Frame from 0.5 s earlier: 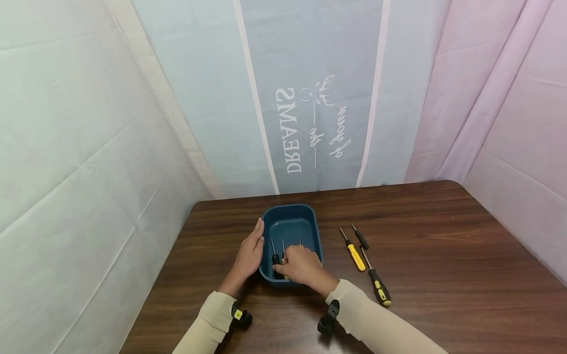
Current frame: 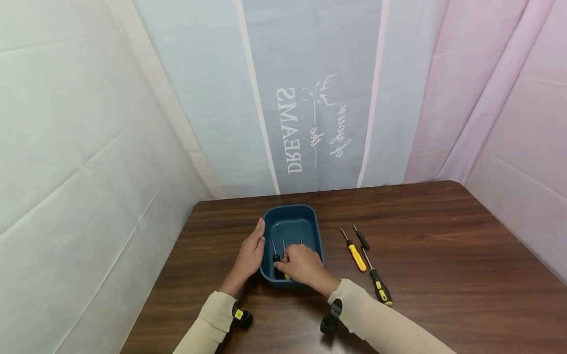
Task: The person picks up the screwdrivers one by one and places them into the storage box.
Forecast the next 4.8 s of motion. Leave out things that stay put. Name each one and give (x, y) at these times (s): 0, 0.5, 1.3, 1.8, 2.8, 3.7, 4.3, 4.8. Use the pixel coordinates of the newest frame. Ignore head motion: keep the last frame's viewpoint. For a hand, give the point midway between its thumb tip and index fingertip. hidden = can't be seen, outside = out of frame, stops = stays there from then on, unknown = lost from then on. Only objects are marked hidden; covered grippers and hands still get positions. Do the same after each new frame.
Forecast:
right hand: (284, 271) (284, 266) (288, 261) (295, 260) (307, 252) (325, 254) (333, 251) (339, 250)

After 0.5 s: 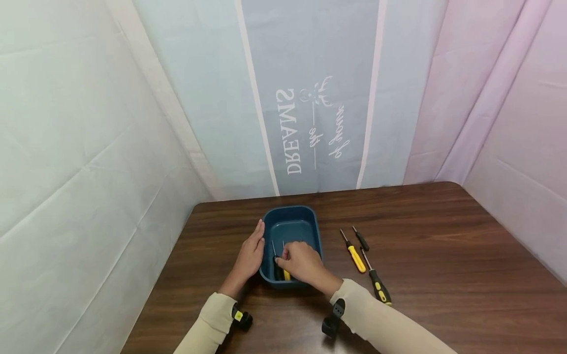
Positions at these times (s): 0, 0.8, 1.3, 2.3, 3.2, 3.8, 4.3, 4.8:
right hand: (283, 265) (287, 260) (293, 259) (305, 251) (323, 253) (332, 251) (338, 250) (344, 248)

